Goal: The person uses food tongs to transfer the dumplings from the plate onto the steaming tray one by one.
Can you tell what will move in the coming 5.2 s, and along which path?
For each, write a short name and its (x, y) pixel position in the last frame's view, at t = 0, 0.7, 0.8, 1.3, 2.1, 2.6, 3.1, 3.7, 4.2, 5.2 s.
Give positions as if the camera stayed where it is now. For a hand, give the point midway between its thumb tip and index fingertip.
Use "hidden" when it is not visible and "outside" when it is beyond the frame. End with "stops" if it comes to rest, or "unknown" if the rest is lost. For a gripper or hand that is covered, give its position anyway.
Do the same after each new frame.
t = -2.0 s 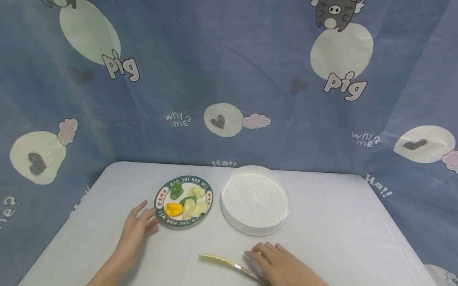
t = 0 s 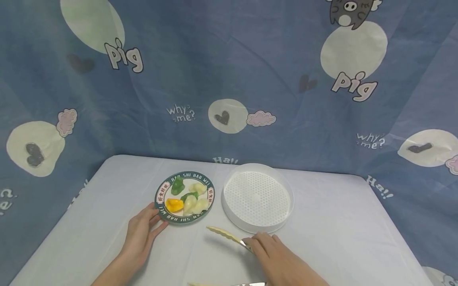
metal tongs with yellow tips: (243, 244) (240, 233) (239, 232) (234, 217) (224, 222) (220, 218) stops
right hand: (234, 266) (229, 251) (228, 251) (226, 237) (221, 226) (220, 222) stops

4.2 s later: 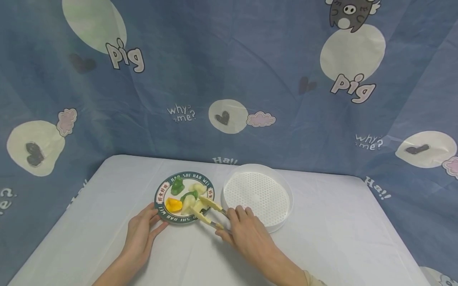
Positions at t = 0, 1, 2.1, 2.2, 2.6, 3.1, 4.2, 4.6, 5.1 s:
metal tongs with yellow tips: (216, 217) (219, 216) (247, 201) (247, 200) (243, 203) (227, 210) (209, 219) stops
white dumpling: (199, 205) (201, 203) (232, 188) (228, 199) stops
right hand: (217, 222) (219, 223) (246, 209) (246, 208) (242, 210) (226, 217) (208, 225) stops

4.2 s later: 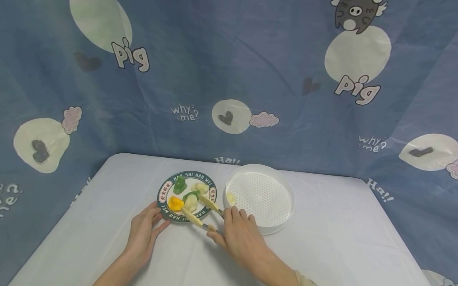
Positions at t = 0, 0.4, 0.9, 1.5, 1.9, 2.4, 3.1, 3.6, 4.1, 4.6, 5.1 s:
metal tongs with yellow tips: (211, 218) (209, 219) (209, 219) (210, 218) (210, 219) (213, 215) (234, 203) (249, 197) (256, 197) (254, 197) (251, 198)
white dumpling: (191, 203) (191, 203) (191, 203) (189, 203) (188, 203) (193, 195) (213, 185) (231, 178) (238, 177) (235, 179) (235, 179)
right hand: (211, 224) (209, 224) (208, 225) (209, 225) (209, 226) (213, 223) (232, 212) (248, 208) (253, 207) (252, 208) (249, 209)

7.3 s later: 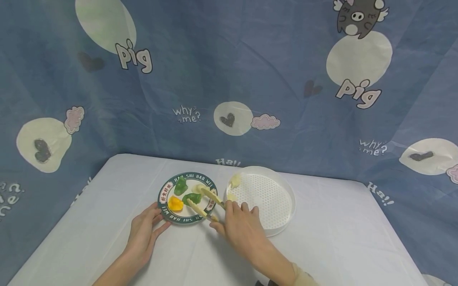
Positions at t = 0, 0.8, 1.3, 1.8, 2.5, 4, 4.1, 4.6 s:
metal tongs with yellow tips: (213, 209) (208, 210) (209, 211) (209, 211) (226, 207) (258, 199) stops
green dumpling: (192, 199) (192, 199) (193, 199) (193, 200) (208, 193) (243, 183) (243, 183) (242, 189)
right hand: (213, 215) (208, 217) (208, 217) (209, 219) (225, 215) (256, 210) stops

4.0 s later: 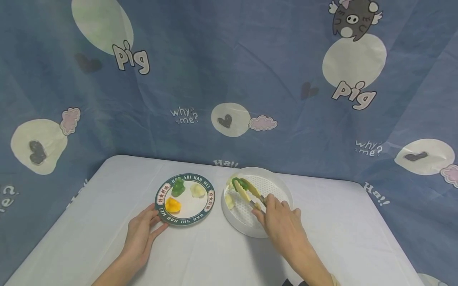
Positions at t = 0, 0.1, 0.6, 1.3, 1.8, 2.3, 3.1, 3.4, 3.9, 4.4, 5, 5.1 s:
metal tongs with yellow tips: (255, 200) (256, 200) (258, 200) (245, 202) (233, 201) (218, 201) (210, 201) (209, 203) (210, 203) (212, 203) (226, 198) (228, 198)
white dumpling: (198, 191) (198, 191) (198, 191) (198, 191) (198, 191) (198, 191) (198, 191) (199, 191) (198, 192) (200, 192) (210, 185) (213, 183)
right hand: (253, 210) (254, 210) (256, 210) (244, 211) (231, 209) (217, 209) (210, 206) (208, 206) (208, 207) (211, 208) (224, 206) (227, 205)

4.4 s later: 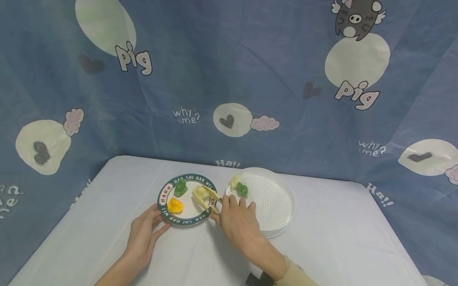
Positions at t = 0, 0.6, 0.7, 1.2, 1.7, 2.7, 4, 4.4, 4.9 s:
metal tongs with yellow tips: (214, 203) (228, 199) (230, 198) (249, 196) (263, 194) (267, 194) (250, 197) (240, 200) (224, 207)
white dumpling: (202, 192) (213, 185) (215, 184) (235, 181) (249, 180) (256, 186) (267, 185) stops
right hand: (213, 209) (226, 206) (229, 205) (247, 204) (260, 205) (264, 204) (248, 205) (237, 208) (224, 212)

